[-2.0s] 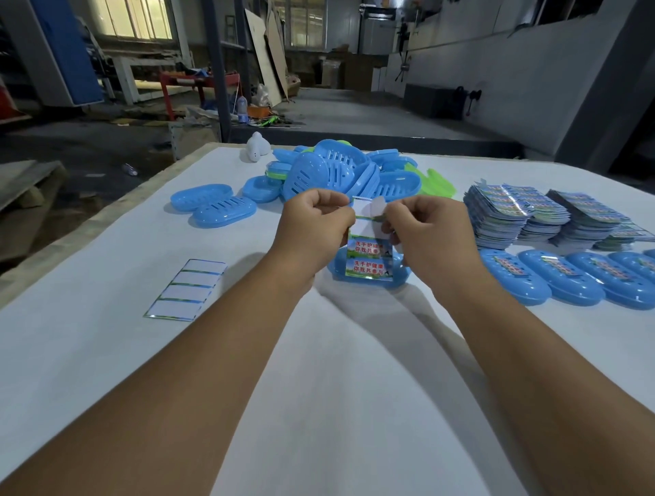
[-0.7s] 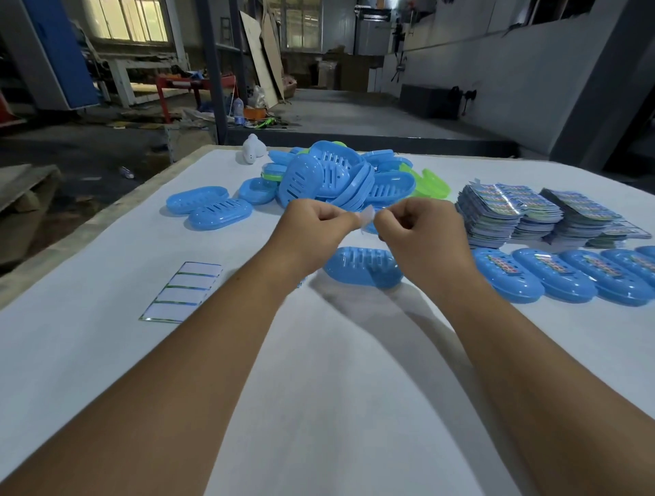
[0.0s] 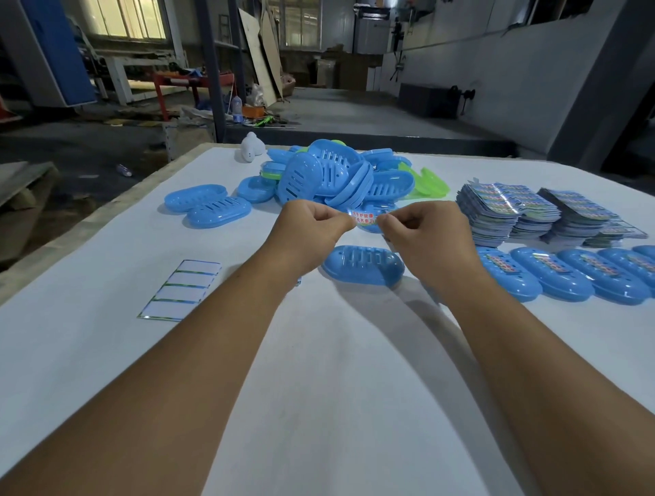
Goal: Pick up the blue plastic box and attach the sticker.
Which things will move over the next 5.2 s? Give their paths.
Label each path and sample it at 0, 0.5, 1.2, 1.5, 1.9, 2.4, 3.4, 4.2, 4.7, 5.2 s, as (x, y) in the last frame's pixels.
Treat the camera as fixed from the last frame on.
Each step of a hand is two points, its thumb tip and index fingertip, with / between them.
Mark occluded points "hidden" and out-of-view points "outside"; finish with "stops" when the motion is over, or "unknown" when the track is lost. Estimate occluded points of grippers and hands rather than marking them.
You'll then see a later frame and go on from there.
blue slotted plastic soap box: (362, 265) (362, 265) (362, 265) (362, 265) (368, 269) (368, 271) (374, 278) hidden hidden hidden
small colorful sticker: (364, 218) (368, 222) (366, 251) (366, 252) (368, 254) (370, 257) (375, 265) hidden hidden hidden
left hand: (355, 214)/(351, 229) (356, 220)/(351, 233) (356, 247)/(341, 256) (358, 248)/(342, 255) (358, 242)/(340, 245) (358, 238)/(336, 236) (327, 220)/(310, 232) (295, 214)/(286, 225) (306, 243)/(276, 226) (306, 239)/(285, 231)
right hand: (385, 213)/(391, 238) (387, 215)/(396, 240) (367, 246)/(389, 260) (367, 248)/(392, 260) (371, 251)/(395, 264) (368, 250)/(397, 267) (345, 270)/(357, 241) (417, 261)/(406, 239) (388, 252)/(380, 240) (357, 232)/(367, 209)

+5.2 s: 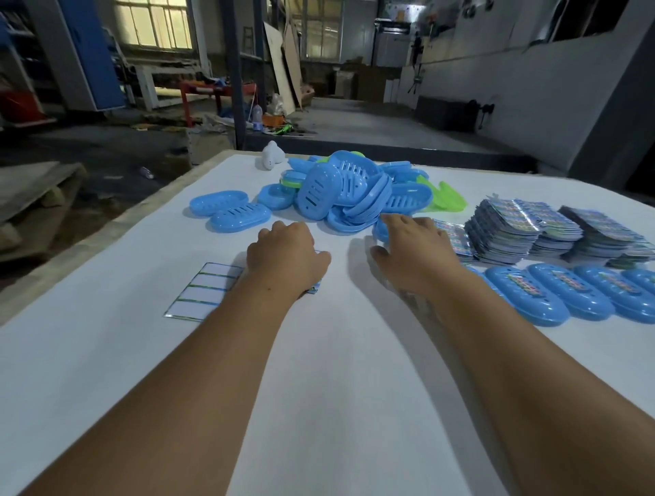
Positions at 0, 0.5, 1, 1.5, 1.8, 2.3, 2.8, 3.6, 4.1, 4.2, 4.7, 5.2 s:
blue slotted plastic soap box: (387, 231) (390, 242) (391, 253) (380, 270) (377, 273) (386, 277) stops
sticker backing sheet: (311, 278) (311, 278) (311, 278) (311, 278) (311, 279) (336, 252) (377, 219) (371, 221) (370, 222) (369, 222) (353, 234) (338, 242)
small colorful sticker: hidden hidden hidden hidden hidden (335, 260) (374, 227) (370, 233) (369, 236) (368, 236) (373, 240) (388, 241)
small colorful sticker: hidden hidden hidden hidden (308, 290) (334, 279) (376, 246) hidden hidden hidden (350, 260) (336, 262)
left hand: (324, 248)/(304, 239) (326, 240)/(309, 231) (323, 242)/(306, 233) (326, 245)/(309, 232) (327, 258)/(311, 233) (334, 215)/(331, 196) (350, 224)/(351, 206) (365, 230)/(358, 213) (366, 231)/(358, 218) (366, 229)/(356, 217) (335, 234)/(331, 229) (318, 237)/(314, 241)
right hand: (375, 244)/(385, 221) (387, 255)/(389, 245) (386, 273)/(382, 252) (369, 284)/(359, 258) (365, 275)/(354, 255) (355, 248)/(362, 229) (385, 214)/(390, 198) (370, 230)/(365, 239) (378, 231)/(364, 240) (374, 231)/(369, 248) (388, 239)/(386, 255) (395, 236)/(392, 252)

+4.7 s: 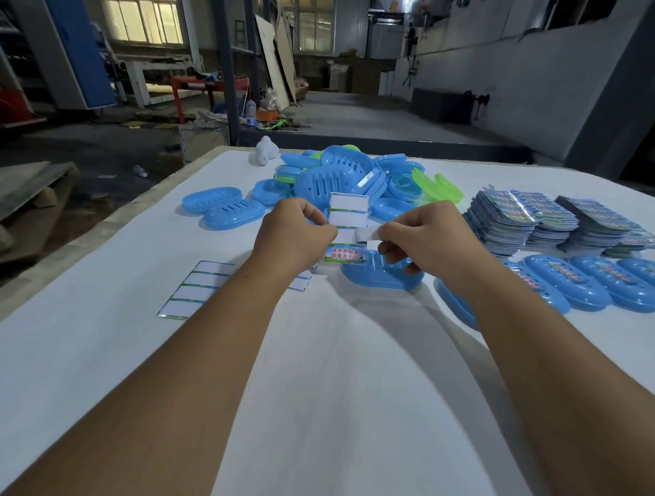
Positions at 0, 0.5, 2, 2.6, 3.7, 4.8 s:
sticker backing sheet: (347, 228) (332, 237) (314, 273) stops
small colorful sticker: (367, 234) (383, 235) (371, 229) (377, 230) (383, 259) (387, 258)
small colorful sticker: (345, 255) (331, 257) (314, 286) stops
left hand: (329, 229)/(325, 224) (313, 232)/(309, 236) (371, 224)/(369, 237) (367, 221)/(359, 234) (371, 252)/(358, 264) (384, 248)/(359, 253)
right hand: (383, 233)/(381, 249) (390, 229)/(387, 246) (374, 230)/(376, 246) (384, 230)/(392, 248) (390, 258)/(410, 272) (393, 248)/(419, 251)

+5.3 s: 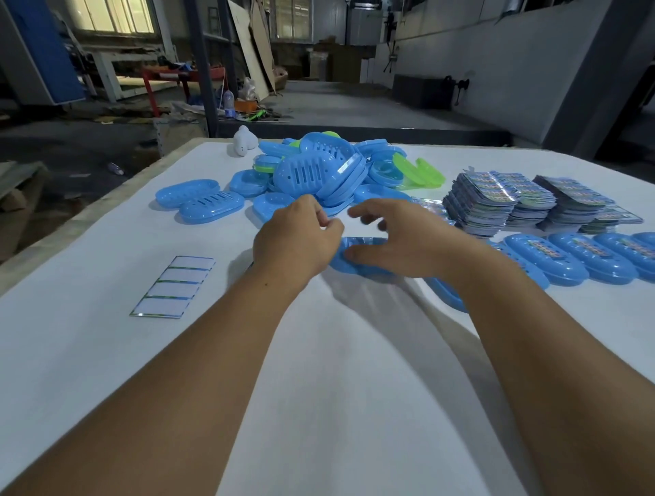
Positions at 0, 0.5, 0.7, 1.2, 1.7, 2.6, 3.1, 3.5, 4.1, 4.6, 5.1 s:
blue slotted plastic soap box: (366, 257) (393, 294) (414, 291) (447, 288) stops
blue slotted plastic soap box: (273, 207) (273, 207) (273, 207) (273, 207) (280, 206) (360, 205) (356, 249) (354, 251) (359, 256) stops
sticker backing sheet: (294, 262) (294, 262) (294, 262) (294, 262) (294, 262) (294, 262) (294, 262) (289, 254) (320, 208) (353, 180) (350, 184)
small colorful sticker: (291, 275) (291, 275) (291, 275) (291, 275) (291, 275) hidden hidden (285, 276) (324, 240) (354, 208) (350, 212)
left hand: (334, 217)/(320, 222) (314, 221)/(305, 225) (316, 221)/(305, 226) (303, 219)/(295, 222) (286, 219)/(283, 220) (326, 188)/(332, 191) (298, 238)/(277, 225) (293, 242)/(279, 210) (320, 175)/(315, 179) (334, 204)/(325, 183) (344, 209)/(330, 189)
right hand: (343, 249)/(347, 212) (354, 266)/(399, 264) (380, 268)/(404, 259) (428, 247)/(408, 240) (368, 247)/(363, 241) (341, 234)/(362, 176) (351, 265)/(348, 221) (341, 269)/(344, 228) (338, 233)/(340, 219) (371, 204)/(367, 197) (356, 210)/(363, 223)

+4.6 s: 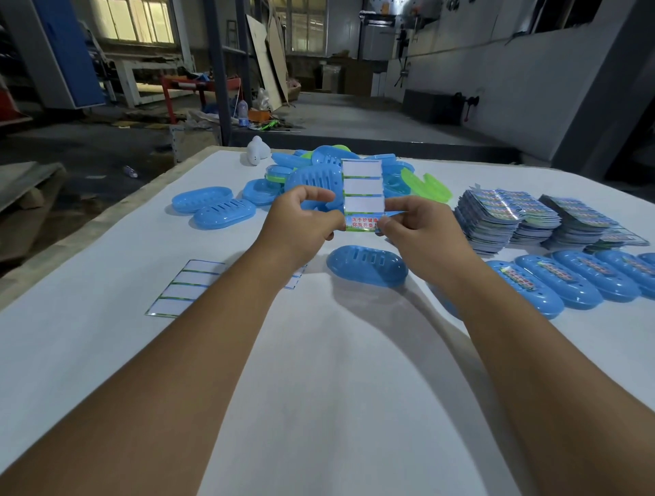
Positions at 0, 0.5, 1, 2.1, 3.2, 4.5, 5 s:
sticker backing sheet: (363, 195) (360, 199) (356, 205) (350, 204) (349, 203) (330, 222) (242, 262)
small colorful sticker: (363, 222) (360, 226) (360, 236) hidden hidden hidden hidden
left hand: (343, 216)/(335, 196) (353, 221)/(341, 201) (359, 228)/(349, 217) (359, 232)/(352, 222) (357, 231)/(363, 239) (308, 217)/(295, 233) (270, 248)/(254, 256)
right hand: (379, 217)/(376, 211) (365, 222)/(371, 235) (364, 231)/(364, 246) (368, 236)/(374, 255) (366, 235)/(362, 248) (394, 227)/(388, 244) (388, 226)/(382, 240)

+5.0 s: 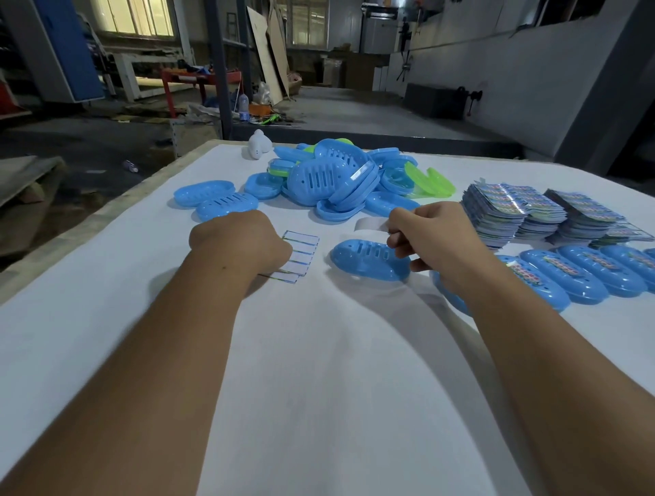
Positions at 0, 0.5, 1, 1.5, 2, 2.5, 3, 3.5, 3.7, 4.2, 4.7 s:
blue slotted plastic soap box: (370, 260) (370, 260) (370, 260) (370, 260) (370, 260) (370, 260) (370, 260) (378, 265) (377, 265) (375, 263) (400, 290)
sticker backing sheet: (246, 256) hidden hidden hidden hidden (278, 256) stops
small colorful sticker: hidden (371, 232) (369, 227) (365, 226) (369, 226) (372, 247) (373, 251) (372, 250) (372, 249) (371, 249) hidden
left hand: (273, 242)/(257, 250) (361, 222)/(346, 237) (371, 222)/(370, 235) (366, 219)/(360, 227) (357, 219)/(355, 232) (360, 240)/(354, 253) (357, 244)/(351, 258) (362, 234)/(348, 243) (363, 235)/(352, 239) (357, 226)/(339, 225) (346, 218)/(331, 214)
right hand: (392, 220)/(387, 234) (380, 227)/(380, 244) (375, 224)/(373, 239) (374, 222)/(372, 240) (380, 228)/(386, 249) (381, 243)/(411, 262) (380, 245)/(411, 256) (382, 241)/(411, 250) (382, 240)/(414, 253) (368, 238)/(379, 229) (360, 265)/(405, 266)

